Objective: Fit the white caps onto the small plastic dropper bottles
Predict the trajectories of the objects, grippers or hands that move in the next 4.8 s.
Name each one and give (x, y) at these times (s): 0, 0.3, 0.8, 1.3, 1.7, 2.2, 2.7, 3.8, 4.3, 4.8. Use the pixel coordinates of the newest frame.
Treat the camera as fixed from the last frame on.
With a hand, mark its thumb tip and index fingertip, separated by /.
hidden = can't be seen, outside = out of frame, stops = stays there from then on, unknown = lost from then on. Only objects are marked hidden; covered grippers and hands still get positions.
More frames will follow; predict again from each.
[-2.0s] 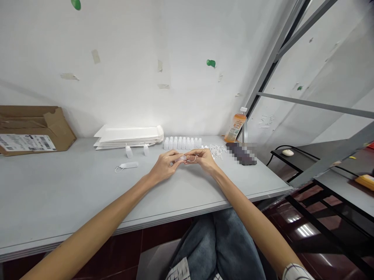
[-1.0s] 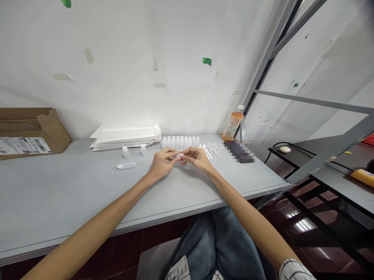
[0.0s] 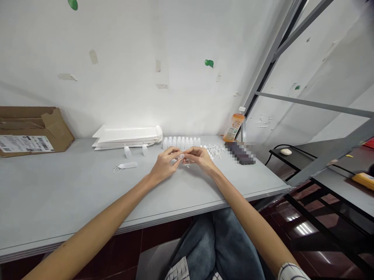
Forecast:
small translucent dropper bottle: (178, 158) (177, 156) (177, 158) (177, 156) (177, 157) (177, 159) (177, 156) (169, 154) (169, 154) (172, 158)
white bottle cap: hidden hidden hidden hidden hidden hidden hidden hidden (204, 153) (180, 154)
left hand: (181, 158)/(185, 154) (182, 156)/(183, 153) (182, 158)/(186, 156) (182, 155)/(184, 151) (182, 157)/(184, 155) (182, 159)/(186, 158) (182, 157)/(185, 152) (173, 147)/(174, 150) (177, 148)/(169, 155) (177, 152)/(177, 159)
right hand: (185, 156)/(185, 155) (184, 157)/(182, 152) (184, 156)/(183, 157) (186, 155)/(185, 153) (184, 157)/(180, 156) (185, 158)/(184, 159) (187, 155)/(183, 153) (212, 153)/(210, 154) (203, 152)/(203, 155) (182, 150)/(183, 154)

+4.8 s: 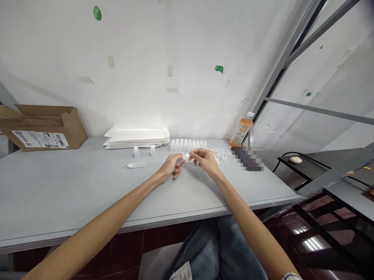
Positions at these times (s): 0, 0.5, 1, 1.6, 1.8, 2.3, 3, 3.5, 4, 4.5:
left hand: (184, 154)/(184, 162) (185, 155)/(182, 164) (185, 155)/(187, 160) (185, 156)/(186, 159) (185, 157)/(186, 158) (187, 158)/(187, 158) (186, 158)/(186, 157) (186, 158)/(187, 157) (187, 158)/(188, 156) (189, 159)/(186, 150)
right hand: (190, 153)/(190, 157) (187, 159)/(185, 158) (189, 158)/(189, 155) (189, 161)/(187, 159) (189, 160)/(187, 162) (189, 154)/(194, 168) (188, 156)/(192, 167) (188, 157)/(192, 167) (189, 155)/(192, 165) (190, 159)/(188, 157)

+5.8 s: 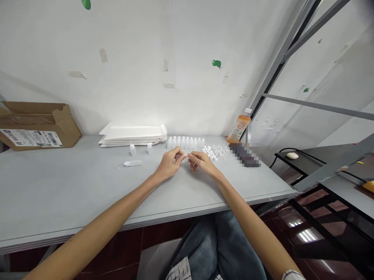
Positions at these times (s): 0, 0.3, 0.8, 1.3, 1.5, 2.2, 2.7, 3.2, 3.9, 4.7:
small translucent dropper bottle: (181, 157) (181, 156) (181, 155) (181, 156) (181, 156) (183, 157) (183, 158) (182, 157) (172, 153) (140, 154)
white bottle cap: (186, 156) (188, 156) (187, 156) (185, 154) (185, 154) (188, 157) (187, 156) (186, 155) (175, 152) (142, 150)
left hand: (186, 155)/(183, 158) (186, 155)/(186, 148) (185, 156)/(186, 149) (183, 158)/(185, 155) (183, 157)/(186, 156) (184, 158)/(187, 158) (184, 159)/(187, 158) (183, 158)/(187, 155) (174, 155)/(174, 152) (141, 156)/(138, 152)
right hand: (187, 154)/(191, 163) (188, 152)/(192, 162) (195, 147)/(194, 152) (194, 149)/(193, 150) (193, 151)/(191, 151) (191, 153)/(189, 154) (190, 154)/(188, 155) (189, 154)/(187, 153) (194, 154)/(190, 154) (192, 157)/(188, 158)

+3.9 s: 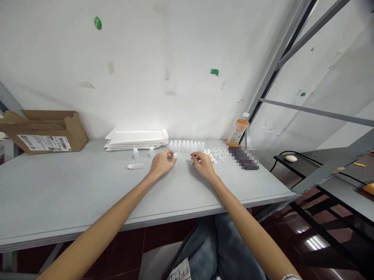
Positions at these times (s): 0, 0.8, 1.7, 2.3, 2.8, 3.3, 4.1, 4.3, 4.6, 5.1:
small translucent dropper bottle: (172, 156) (141, 157) stops
white bottle cap: (175, 156) (143, 153) stops
small translucent dropper bottle: (203, 146) (203, 146) (199, 146) (199, 149) (186, 155) (183, 159) (185, 161) (185, 160) (190, 162) (189, 162)
thin dropper nozzle tip: hidden hidden hidden hidden hidden hidden (226, 153) (224, 149) (203, 152) (194, 154)
left hand: (174, 159)/(174, 156) (143, 159)/(139, 155) (184, 157)/(185, 157) (185, 157)/(185, 159) (187, 158)/(187, 156) (185, 160)/(186, 159) (186, 162)/(187, 159) (187, 162)/(188, 159) (193, 164)/(194, 160) (193, 164)/(193, 159)
right hand: (193, 157)/(189, 158) (191, 160)/(187, 161) (197, 147)/(195, 143) (198, 148)/(195, 150) (188, 153)/(187, 154) (223, 151)/(222, 152) (226, 153)/(226, 151) (225, 148)/(226, 148) (206, 150)/(207, 150) (195, 152)/(197, 151)

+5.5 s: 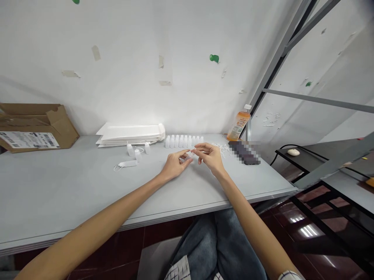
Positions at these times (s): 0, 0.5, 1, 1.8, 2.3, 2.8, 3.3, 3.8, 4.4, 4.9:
thin dropper nozzle tip: (192, 151) (192, 152) (193, 155) (191, 156) (190, 160) (190, 163) (191, 165) (193, 161) stops
left hand: (192, 159)/(192, 150) (192, 157)/(192, 151) (195, 161)/(191, 156) (189, 153)/(189, 157) (189, 155)/(186, 156) (190, 159)/(189, 159) (191, 160)/(187, 159) (192, 157)/(191, 157) (191, 160)/(191, 163) (193, 158)/(193, 164)
right hand: (193, 149)/(195, 148) (193, 151)/(194, 148) (193, 156)/(194, 151) (191, 159)/(190, 156) (190, 162)/(187, 161) (191, 165)/(190, 163) (192, 168)/(190, 165) (193, 160)/(191, 162) stops

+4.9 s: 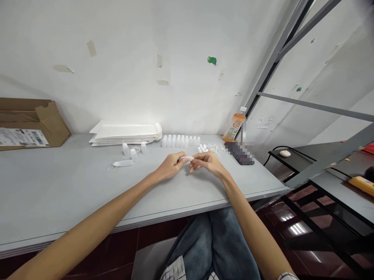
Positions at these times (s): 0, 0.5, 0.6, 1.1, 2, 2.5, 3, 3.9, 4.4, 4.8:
small translucent dropper bottle: (185, 159) (185, 158) (186, 158) (185, 159) (179, 153) (177, 154) (177, 154) (182, 156) (181, 158) (183, 155)
thin dropper nozzle tip: (192, 159) (192, 158) (192, 159) (191, 159) (187, 149) (184, 150) (183, 153) (186, 154) hidden hidden
white bottle cap: hidden hidden hidden hidden hidden (211, 156) (208, 157) (188, 152) stops
left hand: (190, 158)/(190, 163) (190, 158)/(191, 163) (189, 158)/(191, 163) (187, 159)/(189, 161) (183, 151)/(185, 153) (182, 146)/(181, 154) (184, 154)/(180, 155) (186, 155)/(186, 159) (184, 156)/(189, 159) (183, 155)/(188, 154)
right hand: (192, 161)/(189, 163) (190, 161)/(188, 163) (190, 161)/(187, 163) (191, 160)/(188, 162) (212, 146)/(210, 143) (213, 156)/(211, 157) (210, 158)/(209, 158) (188, 154)/(186, 151) (186, 152)/(189, 160) (190, 147)/(188, 154)

